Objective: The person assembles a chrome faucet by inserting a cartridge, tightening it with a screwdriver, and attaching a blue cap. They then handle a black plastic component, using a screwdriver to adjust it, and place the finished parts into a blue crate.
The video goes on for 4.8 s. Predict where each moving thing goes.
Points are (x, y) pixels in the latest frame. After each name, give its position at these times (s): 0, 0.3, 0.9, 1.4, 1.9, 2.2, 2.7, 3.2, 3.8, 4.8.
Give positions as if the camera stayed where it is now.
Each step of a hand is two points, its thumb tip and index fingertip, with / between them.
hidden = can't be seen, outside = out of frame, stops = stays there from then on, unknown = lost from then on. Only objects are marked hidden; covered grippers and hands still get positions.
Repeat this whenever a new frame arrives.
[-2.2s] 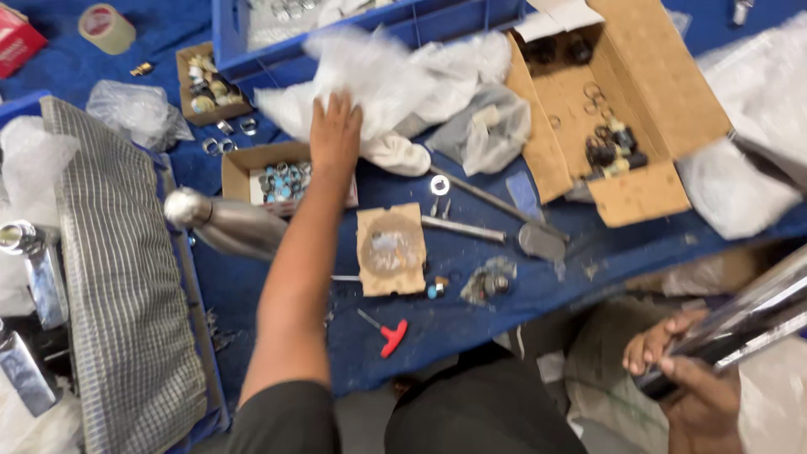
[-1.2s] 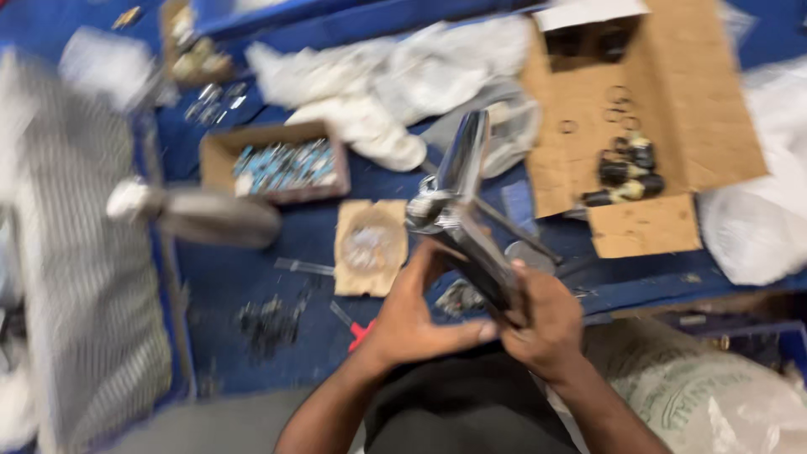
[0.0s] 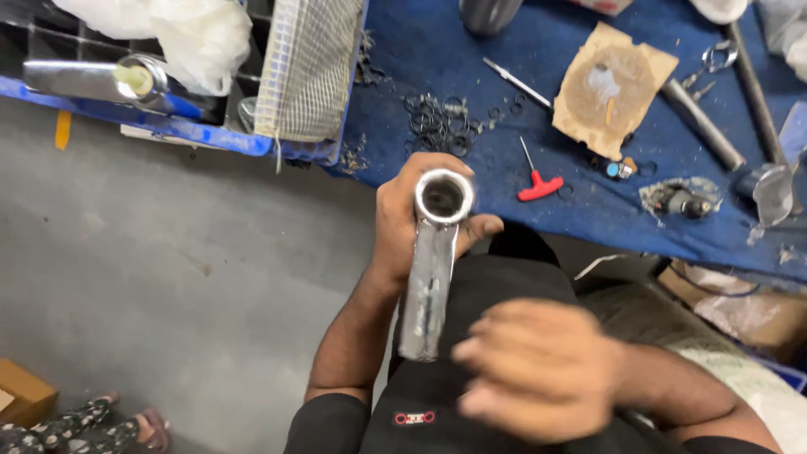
chrome faucet body: (436, 233) (403, 271) (548, 195) (557, 202) (532, 196) (561, 300) (583, 325) (543, 305) (539, 292) (587, 213)
left hand: (505, 225)/(465, 174) (473, 305)/(465, 222) (523, 187)/(472, 78) (584, 188)/(483, 91) (627, 211)/(555, 129) (705, 305)/(678, 273) (695, 304)/(695, 291) (673, 289)/(653, 262) (677, 282)/(642, 237) (584, 142)/(601, 102)
right hand: (499, 380)/(495, 374) (569, 258)/(583, 239) (616, 313)/(566, 244) (633, 323)/(583, 244) (578, 283)/(580, 213) (585, 240)/(583, 207) (572, 235)/(567, 193) (568, 247)/(561, 207) (574, 254)/(565, 221) (648, 329)/(593, 310)

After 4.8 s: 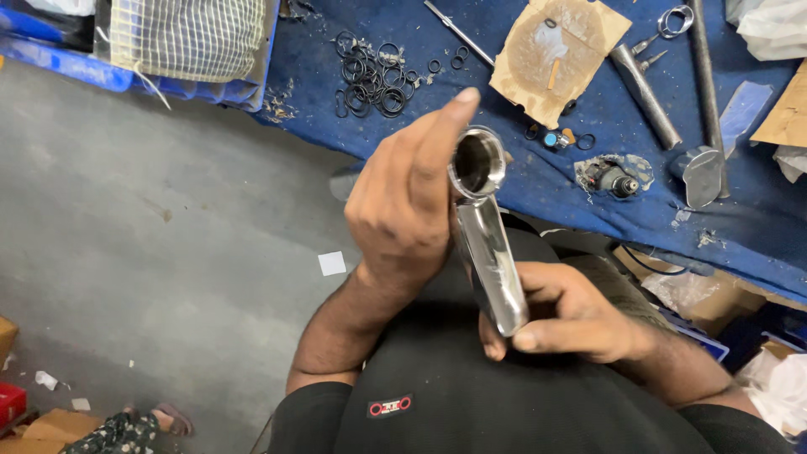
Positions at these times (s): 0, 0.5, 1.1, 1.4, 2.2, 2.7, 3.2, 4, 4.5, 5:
chrome faucet body: (477, 214) (499, 233) (425, 166) outside outside outside outside hidden hidden hidden
black and cream faucet cartridge: hidden hidden hidden hidden hidden hidden hidden (656, 265) (643, 282) (616, 264)
left hand: (462, 138)/(458, 96) (487, 185)/(510, 140) (501, 143)/(391, 58) (493, 189)/(451, 107) (411, 228)/(373, 190) (545, 226)/(537, 179) (542, 225)/(533, 188) (668, 295)/(643, 229) (665, 315)/(621, 245) (636, 285)/(595, 238)
right hand: (521, 344)/(483, 313) (604, 236)/(564, 243) (489, 233)/(503, 173) (633, 88)/(660, 46) (802, 37)/outside unknown

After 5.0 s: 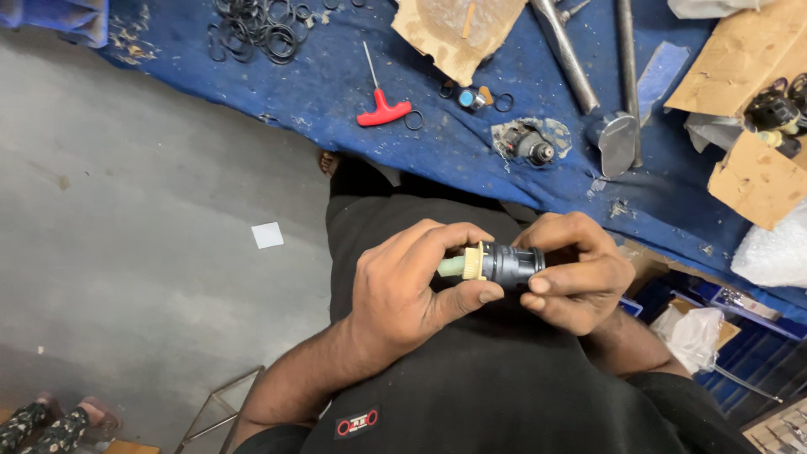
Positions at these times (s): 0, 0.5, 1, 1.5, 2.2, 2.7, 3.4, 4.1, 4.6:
black and cream faucet cartridge: (498, 265) (298, 145) (302, 112) (308, 114) (306, 112) (304, 113) (298, 114) (236, 123) (301, 118)
red T-handle screwdriver: (382, 110) (382, 110) (392, 131) (417, 165) (400, 157) (392, 151) (427, 117) (360, 121) (371, 144)
left hand: (506, 293)/(478, 238) (315, 157)/(287, 126) (309, 127)/(293, 101) (315, 127)/(298, 104) (312, 128)/(296, 103) (308, 128)/(293, 104) (301, 131)/(291, 105) (250, 128)/(222, 118) (305, 134)/(292, 104)
right hand: (524, 302)/(538, 279) (375, 160)/(375, 104) (366, 136)/(368, 119) (391, 155)/(400, 139) (372, 142)/(375, 129) (358, 134)/(361, 125) (388, 107)/(395, 106) (323, 111)/(328, 97) (332, 129)/(325, 108)

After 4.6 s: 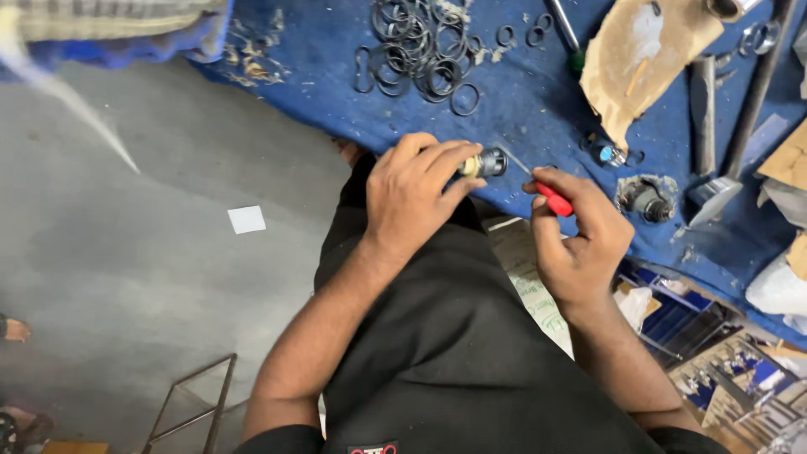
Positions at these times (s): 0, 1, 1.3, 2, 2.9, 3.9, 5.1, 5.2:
black and cream faucet cartridge: (483, 164) (496, 158) (495, 161) (502, 164) (509, 170) hidden (432, 132) (426, 131)
red T-handle screwdriver: (551, 198) (506, 213) (562, 163) (557, 204) (571, 148) (513, 176) (512, 174) (505, 178)
left hand: (483, 183)/(477, 146) (489, 175)/(480, 145) (487, 178)/(482, 150) (496, 180)/(487, 154) (496, 185)/(489, 162) unknown
right hand: (544, 195)/(543, 171) (503, 215)/(512, 191) (547, 169)/(536, 164) (549, 204)/(545, 191) (554, 161)/(538, 162) (508, 186)/(493, 164) (503, 196)/(500, 165) (498, 197)/(500, 165)

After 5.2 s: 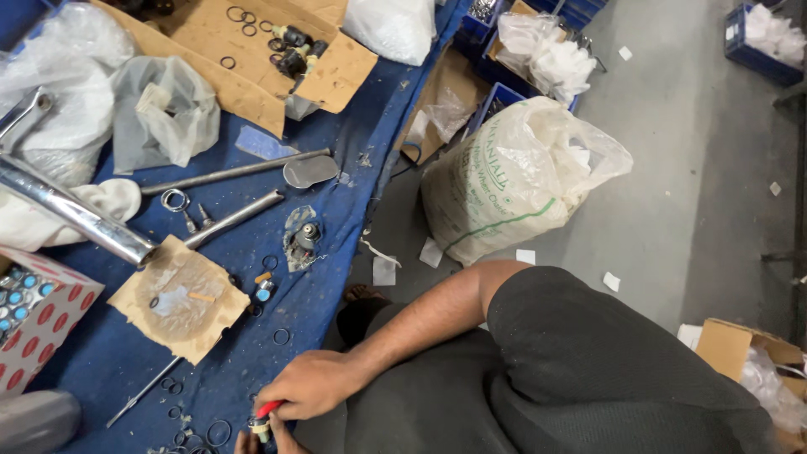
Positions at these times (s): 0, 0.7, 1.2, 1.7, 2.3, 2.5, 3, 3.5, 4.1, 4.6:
black and cream faucet cartridge: (261, 426) (276, 445) (258, 449) outside (271, 430) outside outside outside outside outside
red T-handle screwdriver: (267, 409) (264, 437) (257, 427) (268, 440) (274, 378) (253, 399) (256, 442) (303, 433) (331, 444) (354, 433)
left hand: (266, 402)/(236, 416) (270, 409)/(254, 407) (248, 403)/(240, 406) (251, 435)/(250, 438) outside/(266, 434) outside outside outside outside outside
right hand: (278, 417)/(259, 413) (283, 433)/(266, 417) (270, 433)/(258, 428) (278, 438)/(267, 428) (278, 387)/(253, 383) (247, 410)/(227, 412) outside outside outside outside/(319, 452)

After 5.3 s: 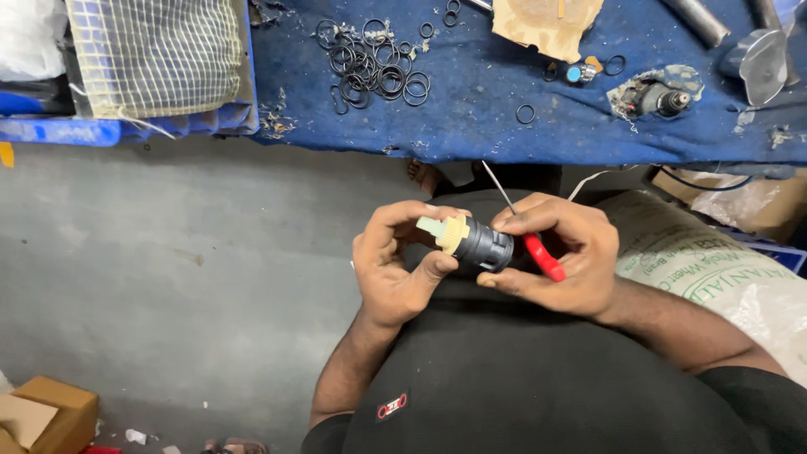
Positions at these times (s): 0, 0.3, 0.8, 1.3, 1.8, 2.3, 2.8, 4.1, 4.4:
black and cream faucet cartridge: (474, 242) (484, 245) (503, 255) (500, 253) (492, 248) (464, 243) (458, 244) (533, 211) (573, 215)
red T-handle screwdriver: (538, 250) (537, 265) (550, 273) (543, 275) (541, 274) (529, 270) (528, 269) hidden hidden
left hand: (459, 259)/(433, 205) (471, 264)/(451, 201) (487, 273)/(474, 199) (471, 259)/(482, 191) (463, 252)/(464, 188) (428, 262)/(424, 213) (427, 265)/(418, 231) (515, 203)/(528, 194) (561, 211)/(563, 201)
right hand: (492, 277)/(508, 223) (488, 285)/(517, 221) (501, 305)/(549, 229) (489, 303)/(547, 233) (489, 295)/(537, 227) (472, 266)/(514, 229) (480, 259)/(504, 230) outside outside

